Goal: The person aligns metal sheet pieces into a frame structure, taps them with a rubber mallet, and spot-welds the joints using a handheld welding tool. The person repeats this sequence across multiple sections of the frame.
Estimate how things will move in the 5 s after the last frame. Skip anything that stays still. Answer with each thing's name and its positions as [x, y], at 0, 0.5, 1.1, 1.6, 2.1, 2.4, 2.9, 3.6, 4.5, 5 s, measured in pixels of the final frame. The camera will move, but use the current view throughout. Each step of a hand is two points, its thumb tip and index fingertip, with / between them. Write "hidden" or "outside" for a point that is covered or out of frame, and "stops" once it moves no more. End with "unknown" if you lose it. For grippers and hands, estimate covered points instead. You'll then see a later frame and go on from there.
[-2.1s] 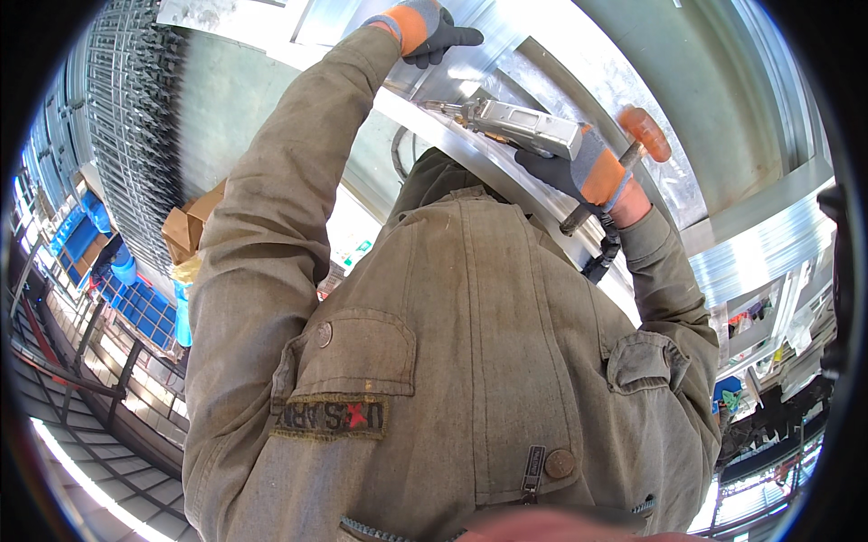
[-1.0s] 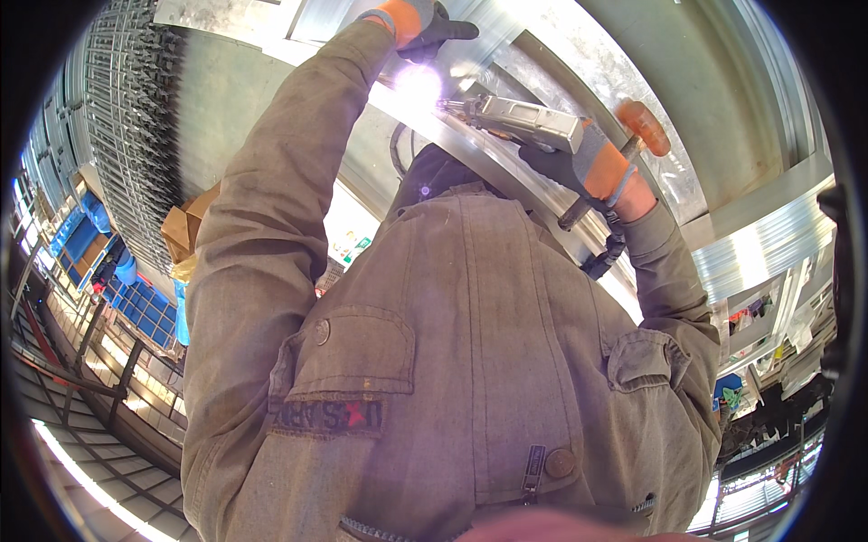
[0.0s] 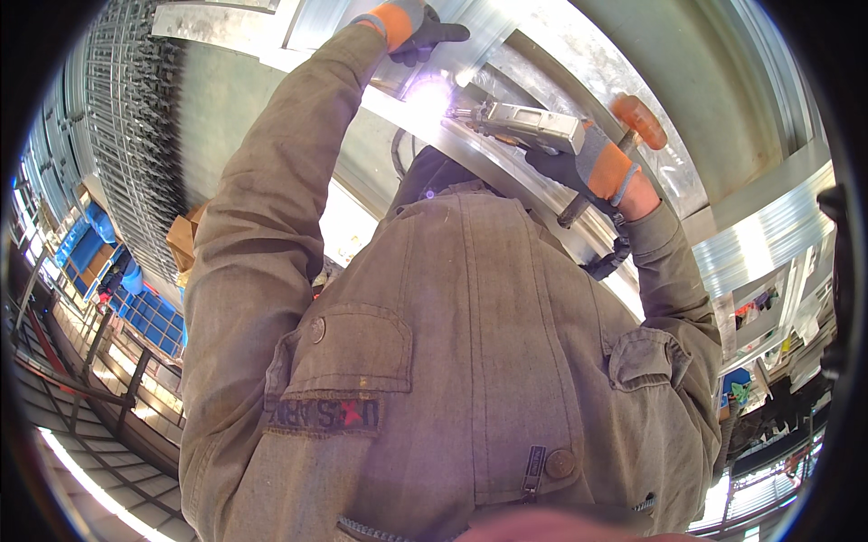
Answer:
silver handheld welding gun: [529, 125] [535, 131] [641, 241] [680, 351] [690, 331] [686, 324] [688, 322] [679, 328] stops
long aluminum slat: hidden hidden hidden hidden hidden [720, 211] [718, 198] [693, 103] outside [579, 0]
left hand: [458, 34]/[423, 54] [457, 37]/[420, 55] [467, 29]/[424, 42] [453, 17]/[416, 27] [636, 171]/[626, 149] [665, 258]/[657, 207] [662, 249]/[654, 221] [612, 132]/[616, 160] [466, 77]/[456, 73] [480, 75]/[467, 72]
right hand: [538, 160]/[524, 133] [540, 163]/[529, 139] [611, 257]/[630, 240] [669, 335]/[673, 338] [687, 317]/[685, 321] [676, 315]/[677, 322] [672, 312]/[676, 321] [659, 308]/[664, 327] [532, 175]/[557, 162] [533, 174]/[555, 163]

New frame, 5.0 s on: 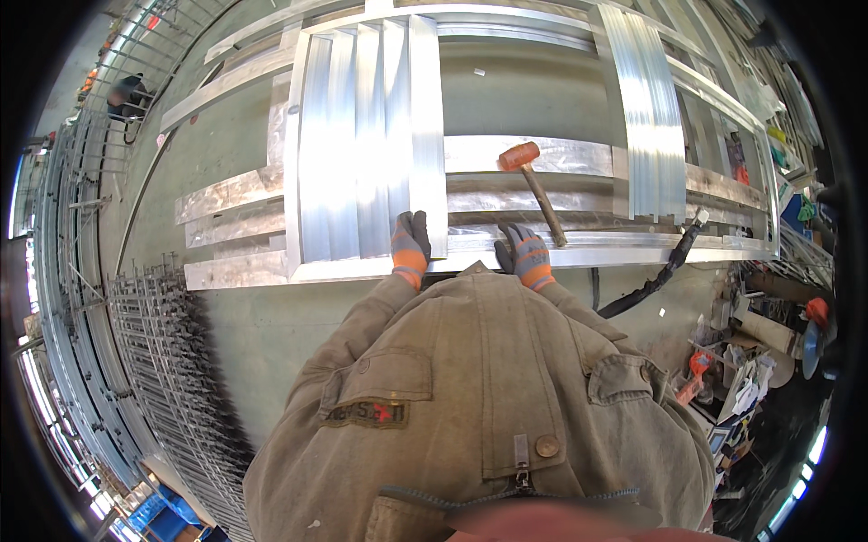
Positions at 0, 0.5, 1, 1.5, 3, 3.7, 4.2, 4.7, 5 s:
long aluminum slat: [427, 131] [428, 130] [429, 131] [436, 124] [434, 163] [435, 166] [436, 166] [431, 169] [431, 171]
right hand: [498, 244]/[504, 227] [498, 244]/[503, 228] [498, 244]/[504, 228] [488, 238]/[494, 222] [450, 241]/[459, 240] [451, 241]/[460, 243] [537, 219]/[536, 214] [686, 250]/[696, 258] [681, 252]/[696, 262]

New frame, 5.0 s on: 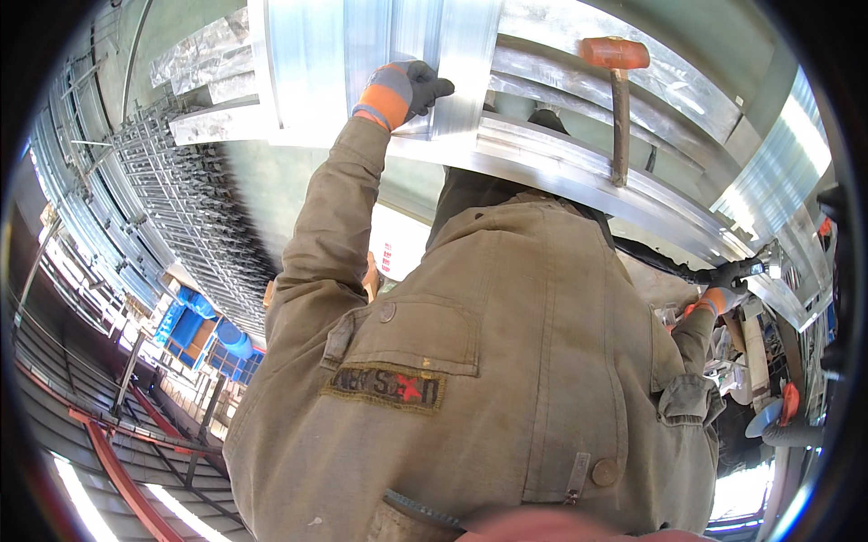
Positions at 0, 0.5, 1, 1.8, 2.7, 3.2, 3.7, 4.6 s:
silver handheld welding gun: [754, 267] [753, 267] [753, 269] [761, 271] [785, 266] [552, 117] [467, 105] [462, 110]
long aluminum slat: [471, 20] [473, 31] [476, 34] [472, 41] [474, 44] stops
right hand: [735, 260]/[741, 280] [736, 265]/[741, 279] [738, 262]/[742, 275] [750, 258]/[749, 276] [759, 263]/[760, 242] [629, 193]/[620, 156] [549, 162]/[540, 144] [544, 159]/[536, 145]

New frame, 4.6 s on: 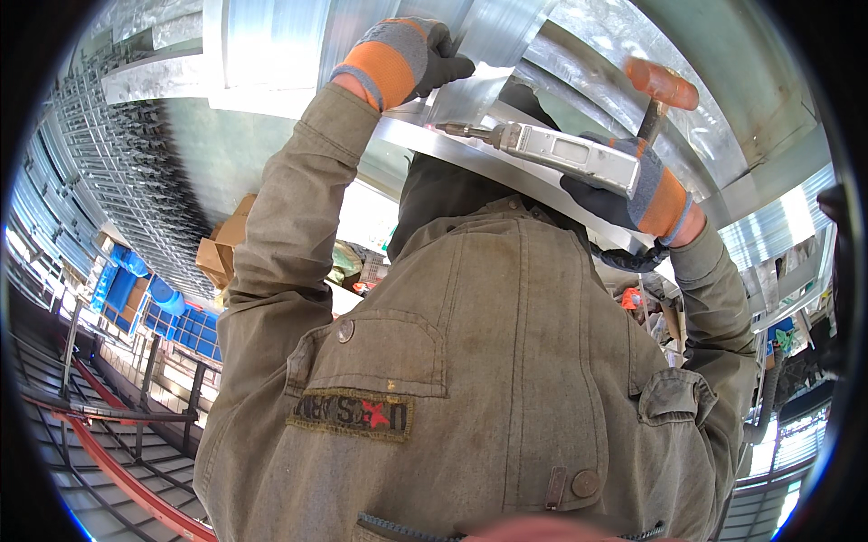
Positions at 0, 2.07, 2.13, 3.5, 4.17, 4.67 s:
long aluminum slat: [505, 22] [486, 38] stops
left hand: [470, 67]/[436, 64] [458, 73]/[418, 75] [462, 78]/[429, 71] [453, 73]/[423, 77] [448, 76]/[421, 73] [455, 73]/[423, 69]

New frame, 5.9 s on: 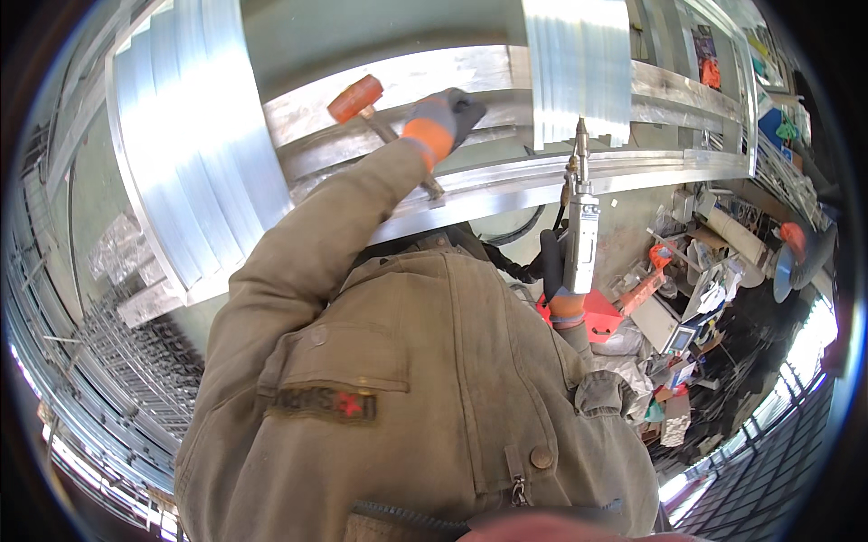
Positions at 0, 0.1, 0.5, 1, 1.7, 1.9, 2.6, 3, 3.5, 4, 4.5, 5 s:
silver handheld welding gun: [582, 228] [583, 230] [577, 230] [572, 208] [493, 197] [478, 192] [466, 202] [469, 204] [471, 203] [470, 199] [468, 203] [467, 218]
long aluminum slat: hidden [534, 39] [513, 18] [457, 4] [249, 60] [232, 97] [261, 89] [268, 86] [269, 86] [270, 85] [281, 100] [291, 112]
left hand: [485, 111]/[467, 105] [525, 101]/[495, 90] [528, 97]/[491, 86] [434, 70]/[448, 70] [266, 143]/[281, 142] [258, 172]/[261, 177] [289, 162]/[291, 169] [294, 160]/[294, 166] [294, 158]/[296, 164] [294, 157]/[294, 165] [306, 153]/[300, 161] [314, 150]/[307, 160]
right hand: [544, 242]/[553, 238] [547, 243]/[556, 241] [552, 240]/[561, 237] [547, 227]/[554, 228] [473, 226]/[490, 212] [455, 227]/[472, 213] [443, 232]/[460, 226] [442, 236]/[460, 219] [448, 233]/[461, 223] [446, 234]/[462, 212] [445, 232]/[460, 216] [443, 246]/[455, 230]

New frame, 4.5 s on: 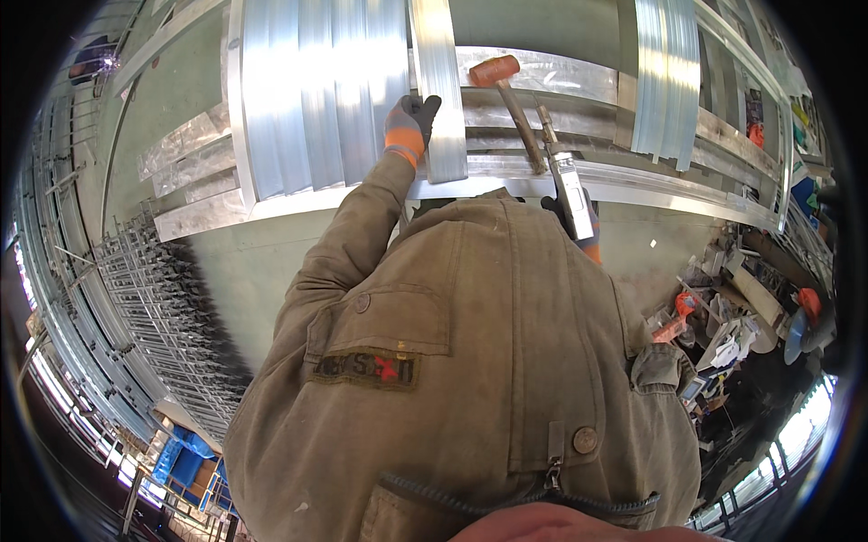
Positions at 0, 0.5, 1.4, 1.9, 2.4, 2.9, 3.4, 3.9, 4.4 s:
silver handheld welding gun: [567, 183] [567, 192] [621, 117] [610, 83] [591, 82] [570, 80] stops
long aluminum slat: [435, 47] [440, 60] [439, 61] [439, 69] [438, 61] [435, 31] [428, 30] [429, 40] [429, 69]
left hand: [439, 100]/[424, 109] [447, 100]/[430, 110] [443, 103]/[428, 112] [444, 128]/[429, 142] [443, 130]/[430, 143] [447, 161]/[432, 171] [436, 159]/[424, 166] [436, 156]/[424, 160] [428, 147]/[414, 153]
right hand: [549, 199]/[564, 188] [549, 207]/[563, 195] [601, 132]/[609, 118] [593, 93]/[597, 97] [583, 112]/[602, 99] [472, 174]/[480, 168] [455, 172]/[463, 174] [452, 170]/[456, 165] [448, 166]/[458, 168]

